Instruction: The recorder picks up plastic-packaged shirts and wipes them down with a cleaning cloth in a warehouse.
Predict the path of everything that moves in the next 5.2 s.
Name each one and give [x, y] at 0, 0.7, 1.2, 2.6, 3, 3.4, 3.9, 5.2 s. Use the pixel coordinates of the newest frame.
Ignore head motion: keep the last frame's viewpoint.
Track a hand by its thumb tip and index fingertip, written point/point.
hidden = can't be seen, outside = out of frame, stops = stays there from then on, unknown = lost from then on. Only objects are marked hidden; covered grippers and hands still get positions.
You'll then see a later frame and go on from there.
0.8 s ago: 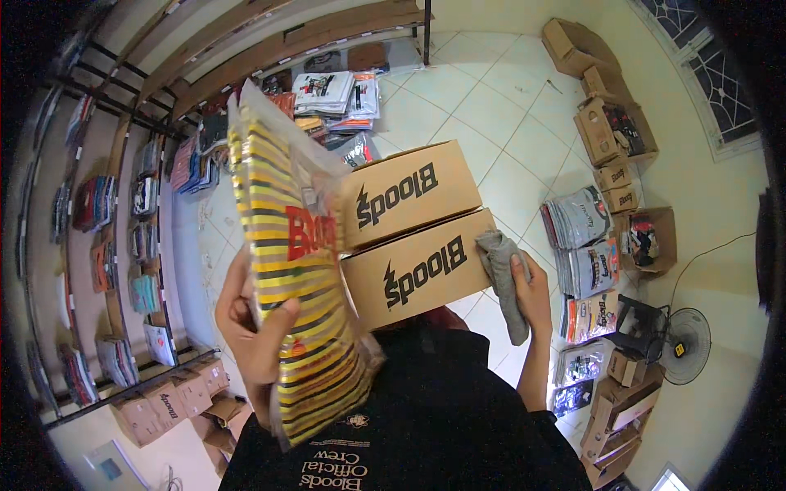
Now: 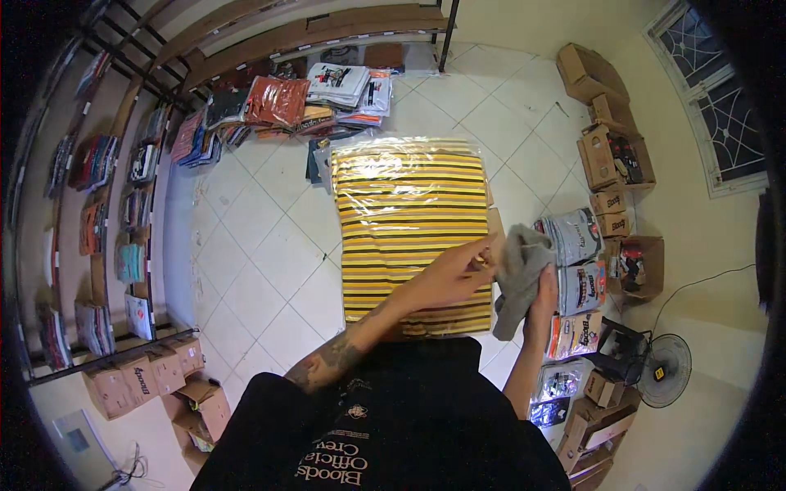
gray cleaning cloth: [521, 275] [443, 237] [418, 185] [414, 263] [464, 211] [407, 194] [429, 268] [477, 337]
left hand: [488, 271]/[491, 235] [361, 290]/[344, 268] [357, 289]/[355, 276] [353, 295]/[349, 283] [355, 292]/[351, 280] [355, 291]/[351, 279] [357, 292]/[352, 280] [381, 235]/[384, 227]
right hand: [552, 265]/[538, 253] [416, 266]/[400, 246] [380, 201]/[367, 184] [388, 309]/[367, 294] [449, 226]/[439, 205] [368, 216]/[354, 198] [401, 310]/[380, 292] [501, 325]/[494, 322]

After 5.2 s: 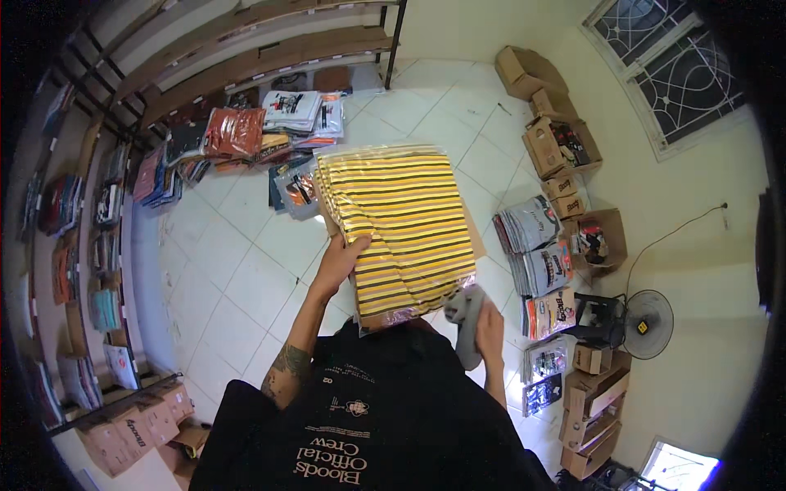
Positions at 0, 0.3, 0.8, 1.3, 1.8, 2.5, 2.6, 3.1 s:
bundle of yellow striped shirts in plastic: [397, 231] [384, 245] [372, 309] [490, 419] [502, 452] [502, 456] [503, 452] [524, 435]
gray cleaning cloth: [467, 319] [489, 290] [440, 229] [440, 229] [440, 229] hidden hidden hidden
left hand: [370, 234]/[369, 230] [369, 220]/[372, 209] [396, 341]/[382, 320] [461, 410]/[462, 393] [494, 420]/[486, 418] [517, 446]/[511, 436] [516, 444]/[511, 429] [533, 428]/[527, 414]
right hand: [488, 300]/[480, 301] [529, 270]/[516, 268] [412, 293]/[398, 272] [515, 426]/[508, 409] [536, 470]/[530, 458] [497, 474]/[492, 469] [498, 472]/[493, 468] [528, 446]/[514, 447]

